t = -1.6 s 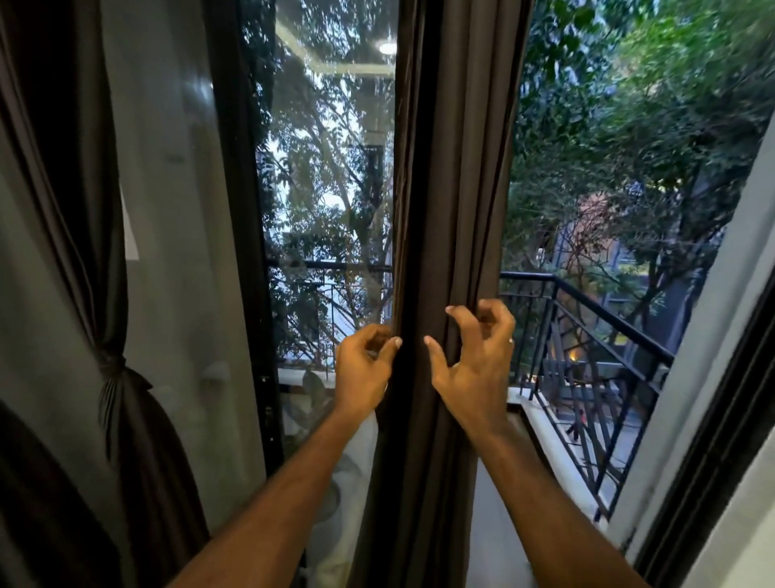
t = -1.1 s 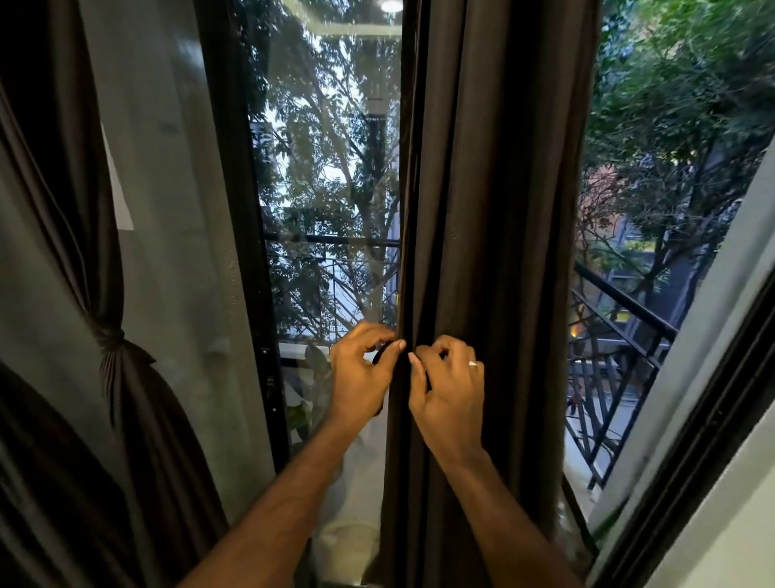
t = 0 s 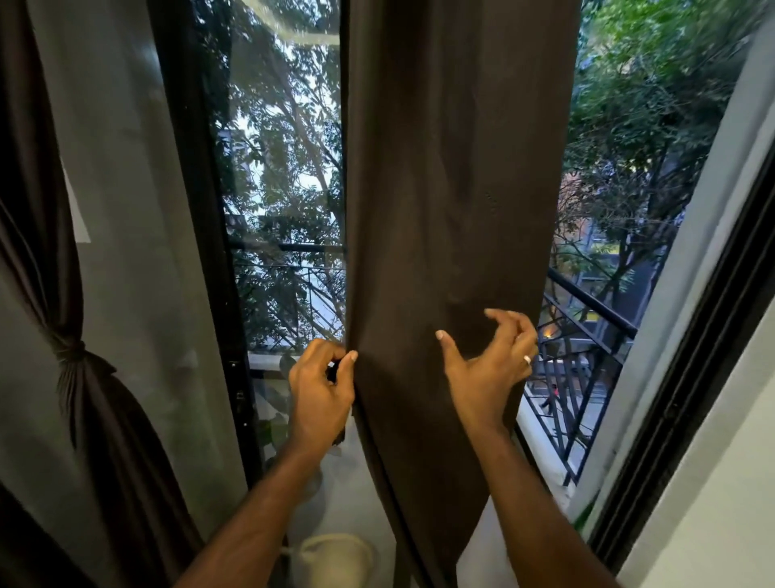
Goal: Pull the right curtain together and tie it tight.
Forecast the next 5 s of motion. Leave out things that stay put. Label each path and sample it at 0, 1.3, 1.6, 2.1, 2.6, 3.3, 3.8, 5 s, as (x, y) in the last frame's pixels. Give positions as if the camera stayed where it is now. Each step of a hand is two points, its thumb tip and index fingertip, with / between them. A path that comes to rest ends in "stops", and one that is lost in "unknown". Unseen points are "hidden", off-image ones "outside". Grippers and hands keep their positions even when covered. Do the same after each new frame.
dark brown curtain: (442, 297) (442, 277) (467, 285) (457, 287) (426, 273) (422, 270) (447, 289) (453, 295)
left hand: (348, 349)/(344, 367) (380, 329)/(378, 340) (399, 339)/(396, 354) (401, 343)/(391, 362) (351, 325)/(343, 345) (343, 317)/(334, 339) (379, 332)/(373, 351) (388, 349)/(384, 364)
right hand: (439, 337)/(483, 314) (461, 328)/(461, 316) (415, 344)/(413, 340) (405, 353)/(397, 351) (448, 301)/(483, 271) (482, 307)/(480, 301) (496, 354)/(514, 342) (408, 375)/(401, 382)

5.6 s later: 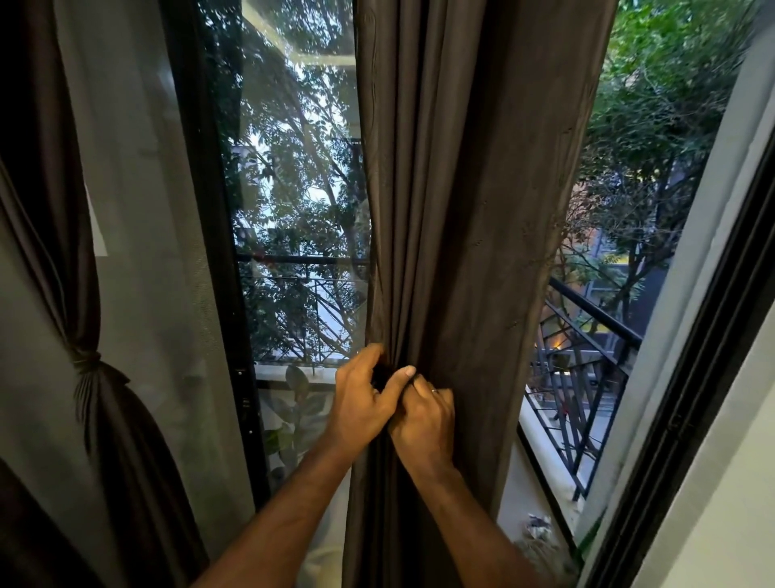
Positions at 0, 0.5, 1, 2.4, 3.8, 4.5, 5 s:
dark brown curtain: (448, 309) (440, 312) (446, 318) (403, 322) (387, 359) (362, 373) (367, 359)
left hand: (402, 361)/(380, 376) (364, 353)/(353, 376) (379, 358)/(369, 379) (359, 358)/(347, 375) (343, 411)/(361, 393) (326, 427)/(316, 421) (322, 404)/(316, 397)
right hand: (397, 393)/(394, 391) (427, 399)/(458, 374) (389, 403)/(389, 393) (415, 420)/(419, 411) (368, 409)/(385, 438) (357, 421)/(358, 438) (362, 412)/(361, 437)

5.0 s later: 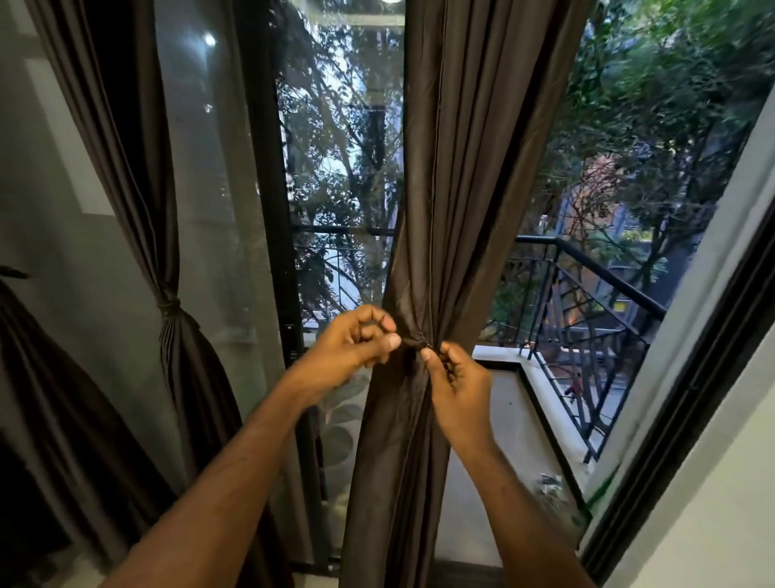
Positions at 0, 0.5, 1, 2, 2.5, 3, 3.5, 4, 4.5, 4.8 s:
dark brown curtain: (434, 303) (447, 308) (451, 306) (445, 298) (460, 280) (448, 289) (445, 293) (438, 289) (440, 296) (449, 295)
left hand: (394, 341)/(388, 335) (405, 344)/(404, 359) (446, 339)/(427, 328) (414, 340)/(430, 334) (430, 313)/(422, 310) (417, 334)/(429, 324) (423, 341)/(420, 334) (454, 330)/(438, 345) (437, 343)/(438, 356) (446, 355)/(443, 353)
right hand: (427, 349)/(432, 366) (423, 352)/(423, 360) (430, 356)/(419, 356) (454, 351)/(447, 349) (492, 310)/(494, 324) (451, 327)/(430, 333) (437, 336)/(420, 344) (435, 347)/(431, 370) (442, 370)/(442, 361) (451, 337)/(449, 336)

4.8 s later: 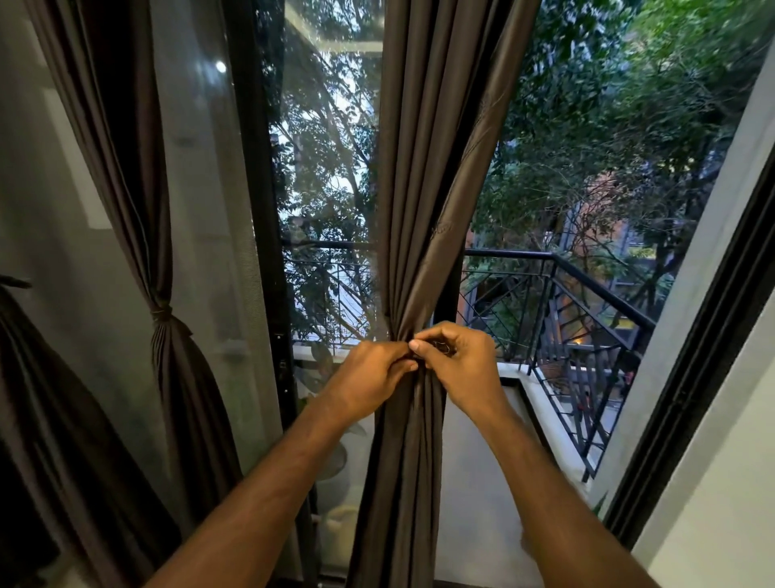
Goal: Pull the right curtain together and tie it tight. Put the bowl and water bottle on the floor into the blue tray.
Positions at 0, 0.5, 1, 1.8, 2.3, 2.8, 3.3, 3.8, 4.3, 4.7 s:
dark brown curtain: (412, 303) (410, 304) (402, 302) (403, 303) (396, 291) (389, 301) (423, 305) (437, 312) (437, 312) hidden
left hand: (413, 360)/(411, 359) (404, 341)/(400, 355) (402, 343)/(402, 359) (403, 360)/(406, 342) (365, 258)/(360, 291) (359, 266)/(364, 285) (391, 314)/(357, 339) (562, 336)/(525, 355) outside outside
right hand: (415, 343)/(413, 342) (415, 347)/(405, 331) (405, 363)/(415, 369) (406, 348)/(414, 370) (402, 330)/(412, 356) (386, 350)/(400, 374) (420, 337)/(434, 353) (598, 374)/(604, 378) outside outside

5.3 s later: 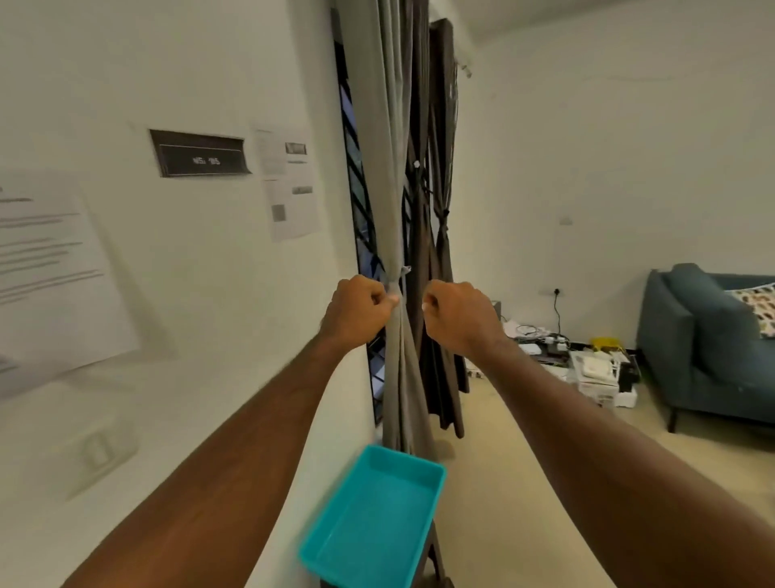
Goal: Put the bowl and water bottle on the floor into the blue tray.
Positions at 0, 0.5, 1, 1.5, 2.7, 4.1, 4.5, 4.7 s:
left hand: (394, 297)/(375, 320) (419, 273)/(411, 284) (409, 283)/(404, 297) (427, 327)/(426, 335) (401, 360)/(405, 358) (413, 388)/(416, 391) (414, 399)/(416, 400) (413, 400)/(416, 401)
right hand: (429, 299)/(431, 311) (445, 270)/(445, 277) (435, 277)/(434, 282) (441, 319)/(441, 322) (405, 347)/(405, 349) unknown

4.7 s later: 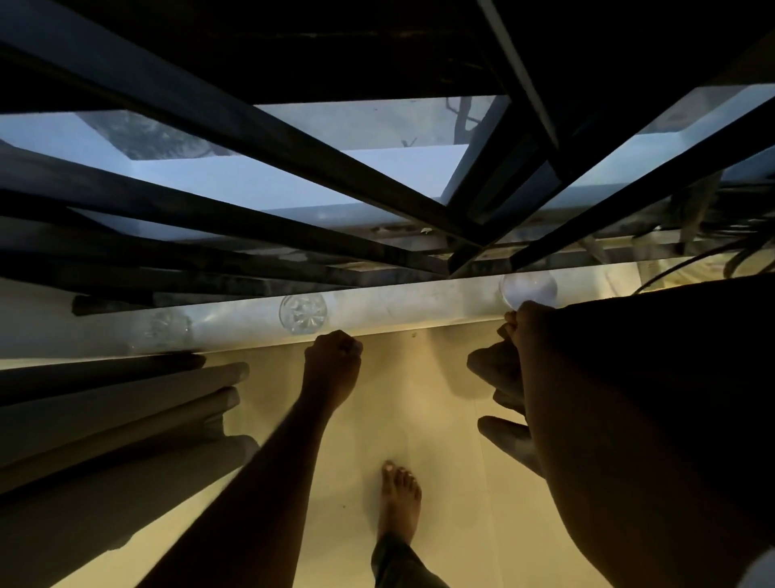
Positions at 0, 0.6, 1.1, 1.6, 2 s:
small white bowl: (469, 311) (403, 330) outside outside outside
left hand: (356, 347)/(360, 354) (265, 387)/(266, 402) outside outside outside

